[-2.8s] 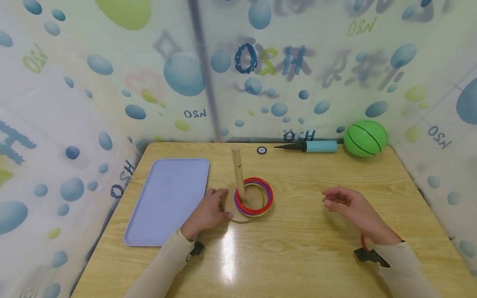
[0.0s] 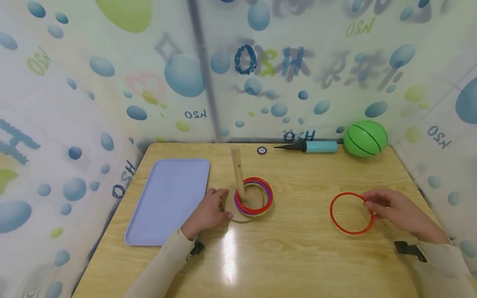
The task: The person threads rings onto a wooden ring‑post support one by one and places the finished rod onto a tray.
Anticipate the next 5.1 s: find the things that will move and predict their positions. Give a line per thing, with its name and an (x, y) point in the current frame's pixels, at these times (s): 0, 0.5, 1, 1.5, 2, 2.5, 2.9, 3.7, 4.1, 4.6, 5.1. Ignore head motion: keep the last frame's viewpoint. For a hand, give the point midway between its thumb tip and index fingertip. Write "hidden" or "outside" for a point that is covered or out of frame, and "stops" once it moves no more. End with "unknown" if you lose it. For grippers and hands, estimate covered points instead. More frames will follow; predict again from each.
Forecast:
red plastic ring: (352, 214) (333, 203) (321, 191) (308, 171) (272, 152) (237, 152) (235, 164) (250, 188) (254, 193) stops
right hand: (360, 201) (343, 193) (333, 181) (325, 164) (291, 143) (255, 145) (250, 156) (259, 177) (262, 182) (264, 185) (264, 181)

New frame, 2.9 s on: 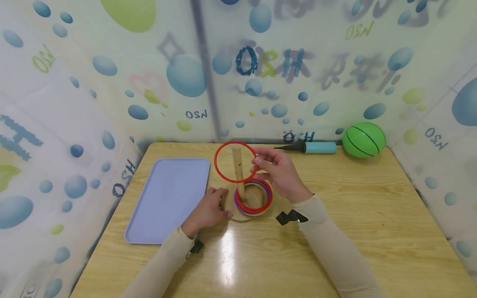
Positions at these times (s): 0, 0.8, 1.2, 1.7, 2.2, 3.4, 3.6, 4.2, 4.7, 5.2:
red plastic ring: (236, 162) (250, 187) (254, 192) stops
left hand: (226, 201) (226, 202) (226, 201) (226, 202) (225, 202) (176, 191) (163, 190) (137, 196) stops
right hand: (250, 155) (259, 176) (262, 181) (264, 185) (264, 181) (246, 170) (241, 169) (234, 172) (233, 176) (233, 177)

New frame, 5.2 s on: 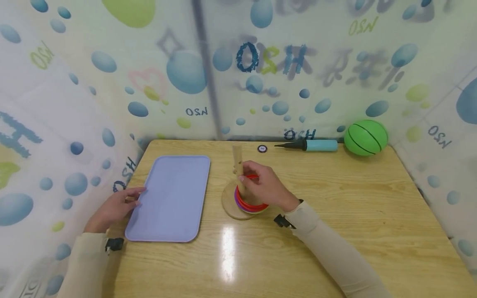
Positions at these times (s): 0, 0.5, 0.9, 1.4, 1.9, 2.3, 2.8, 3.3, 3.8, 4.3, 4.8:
red plastic ring: (253, 190) (253, 190) (248, 187) (237, 181) (220, 177) (204, 179) (189, 179) (178, 179) (173, 183) stops
wooden ring post with stacked rings: (241, 185) (241, 186) (236, 181) (224, 175) (205, 171) (189, 174) (174, 175) (164, 173) (159, 177) stops
right hand: (233, 175) (232, 175) (226, 171) (212, 163) (191, 159) (174, 161) (158, 160) (145, 157) (139, 162) stops

